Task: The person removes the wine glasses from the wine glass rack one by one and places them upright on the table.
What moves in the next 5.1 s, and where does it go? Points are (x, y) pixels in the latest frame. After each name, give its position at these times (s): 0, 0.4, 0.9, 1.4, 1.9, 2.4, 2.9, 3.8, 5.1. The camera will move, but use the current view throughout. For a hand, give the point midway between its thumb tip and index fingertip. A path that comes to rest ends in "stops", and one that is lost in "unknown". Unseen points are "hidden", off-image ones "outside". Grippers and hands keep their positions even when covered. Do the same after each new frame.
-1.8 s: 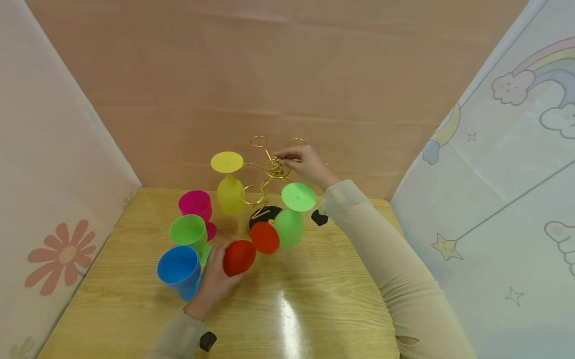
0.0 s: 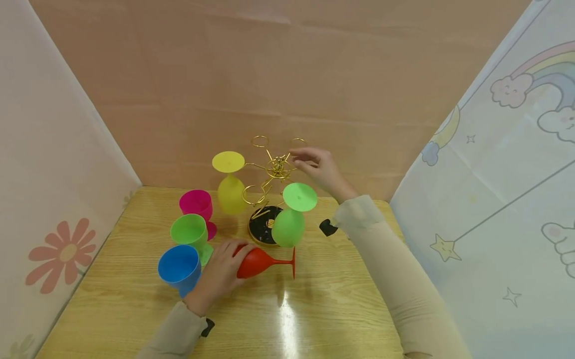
left hand: (255, 267) (257, 267) (261, 267) (262, 269) (260, 269) (261, 269) (262, 270) (262, 253) unknown
right hand: (296, 157) (322, 169) (322, 222) (295, 253) (282, 263) stops

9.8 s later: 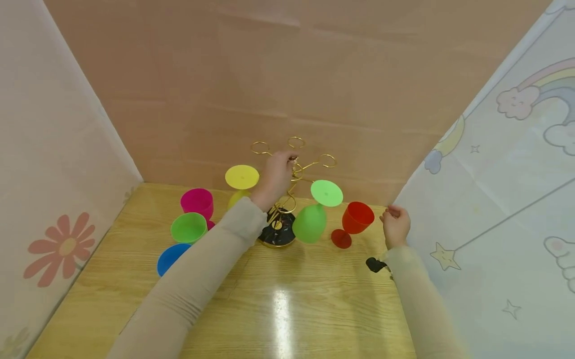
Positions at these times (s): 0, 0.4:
right hand: (393, 209) (384, 167)

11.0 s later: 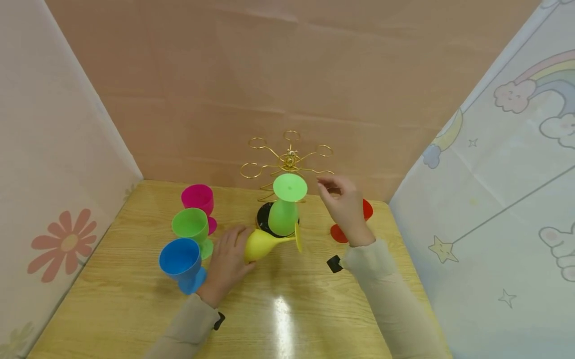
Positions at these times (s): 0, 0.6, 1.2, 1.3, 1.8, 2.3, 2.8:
left hand: (257, 249) (262, 253) (266, 253) (266, 253) (266, 252) (267, 254) (270, 255)
right hand: (322, 182) (311, 217) (290, 239) (287, 241) (286, 247) stops

